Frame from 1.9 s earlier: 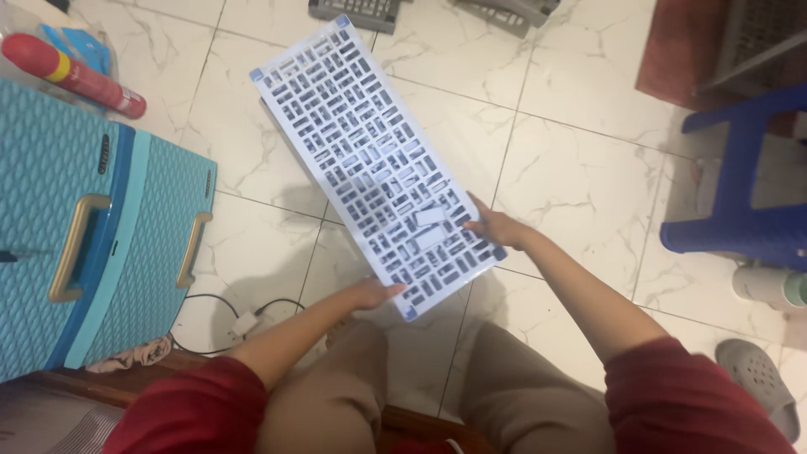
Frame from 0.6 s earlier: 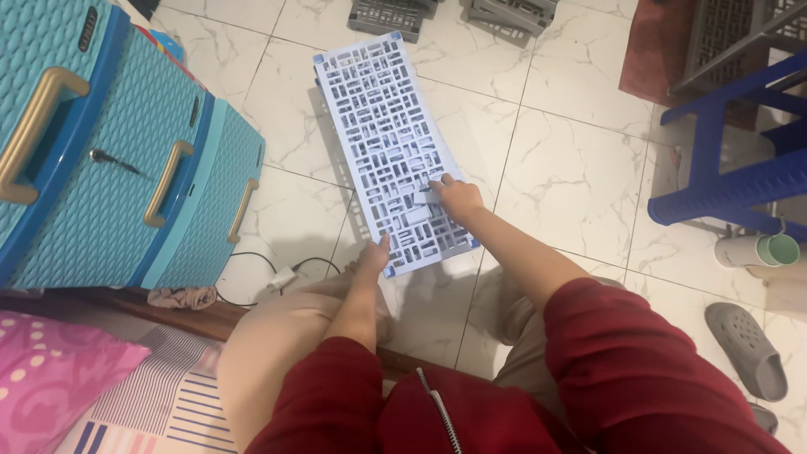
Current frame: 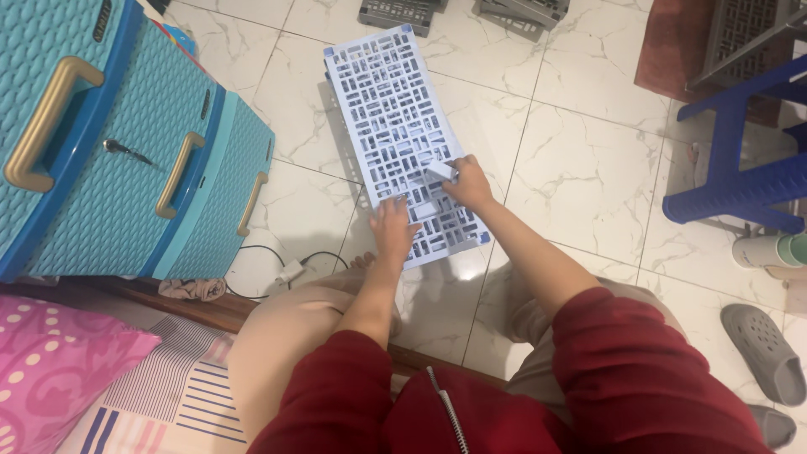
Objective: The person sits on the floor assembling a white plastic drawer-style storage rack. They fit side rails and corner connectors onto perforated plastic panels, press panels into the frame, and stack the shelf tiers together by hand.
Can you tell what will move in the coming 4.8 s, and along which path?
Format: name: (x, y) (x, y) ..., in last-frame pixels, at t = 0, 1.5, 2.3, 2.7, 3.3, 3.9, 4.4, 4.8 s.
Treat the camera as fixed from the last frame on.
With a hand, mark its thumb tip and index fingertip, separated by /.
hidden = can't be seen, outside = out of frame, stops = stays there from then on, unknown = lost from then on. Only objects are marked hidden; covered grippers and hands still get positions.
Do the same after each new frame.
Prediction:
light blue perforated shelf panel: (401, 141) (400, 151) (545, 86) (593, 209) (592, 164) (617, 204) (593, 192) (598, 208)
short light blue corner connector: (441, 170) (494, 217) (656, 180) (707, 213) (722, 184) (710, 199) (659, 194) (646, 214)
short light blue corner connector: (425, 211) (365, 216) (453, 117) (521, 152) hidden hidden hidden hidden
left hand: (418, 225)/(402, 195) (371, 219)/(359, 215) (458, 134)/(442, 117) (523, 164)/(514, 152) (420, 199)/(401, 167) (602, 193)/(623, 169) (560, 181)/(585, 143) (581, 191)/(605, 168)
right hand: (440, 182)/(447, 162) (477, 222)/(486, 217) (626, 186)/(630, 162) (684, 206)/(667, 196) (711, 168)/(700, 163) (686, 195)/(678, 174) (664, 210)/(662, 192) (639, 249)/(659, 189)

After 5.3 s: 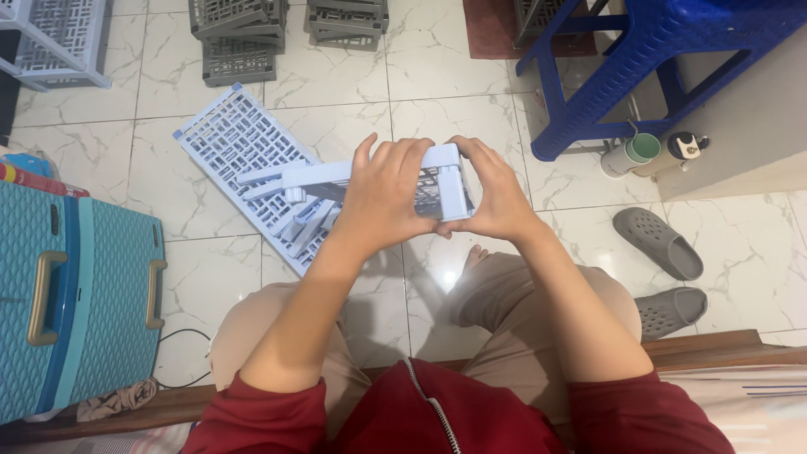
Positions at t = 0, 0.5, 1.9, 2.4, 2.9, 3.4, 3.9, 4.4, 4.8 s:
light blue perforated shelf panel: (372, 187) (380, 181) (412, 156) (449, 168) (455, 175) (464, 181) stops
short light blue corner connector: (451, 193) (460, 188) (491, 168) (543, 141) (560, 141) (559, 174) stops
short light blue corner connector: hidden hidden hidden hidden hidden hidden hidden (341, 212) (341, 166)
left hand: (452, 237)/(429, 143) (457, 219)/(444, 139) (480, 189)/(464, 118) (404, 176)/(372, 99) (400, 164)/(389, 117) (367, 155)/(347, 105) (321, 237)/(322, 231) (342, 219)/(339, 211) (346, 181)/(327, 145)
right hand: (430, 236)/(447, 142) (460, 222)/(462, 143) (492, 192)/(496, 131) (543, 167)/(536, 108) (569, 166)/(554, 108) (566, 187)/(589, 78) (350, 243)/(354, 219) (336, 222)/(343, 192) (340, 186)/(342, 145)

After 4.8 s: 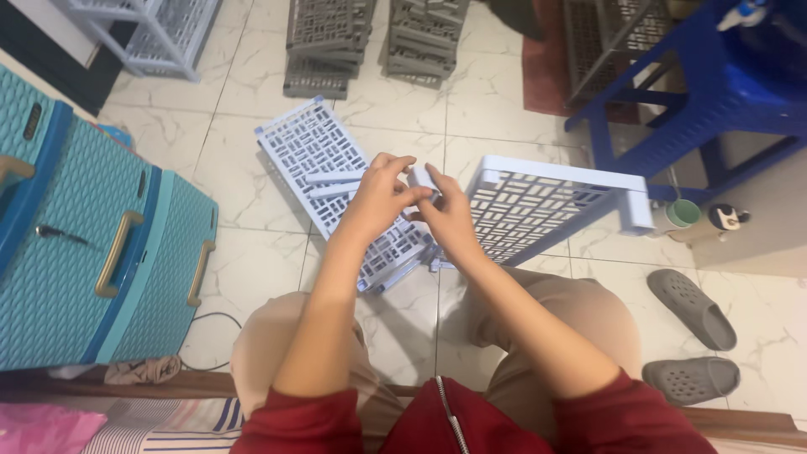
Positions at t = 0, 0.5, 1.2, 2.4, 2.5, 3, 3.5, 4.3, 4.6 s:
light blue perforated shelf panel: (536, 208) (533, 210) (528, 209) (529, 217) (530, 217) (532, 218) (537, 218) (528, 217) (520, 167)
short light blue corner connector: (636, 212) (631, 216) (628, 214) (635, 222) (634, 224) (630, 231) (631, 232) (635, 212) (624, 226)
short light blue corner connector: (421, 180) (485, 209) (482, 204) (485, 208) (484, 209) (480, 201) (483, 195) (467, 237) (461, 247)
left hand: (427, 193)/(413, 160) (482, 241)/(481, 174) (483, 233)/(473, 178) (482, 241)/(476, 169) (482, 241)/(475, 172) (478, 200)/(479, 161) (473, 166)/(487, 161) (462, 182)/(469, 197) (456, 175)/(464, 174)
right hand: (416, 197)/(423, 162) (490, 239)/(492, 184) (485, 237)/(492, 183) (486, 243)/(499, 167) (485, 241)/(497, 169) (477, 238)/(495, 162) (484, 224)/(499, 163) (472, 265)/(485, 190) (474, 276)/(476, 206)

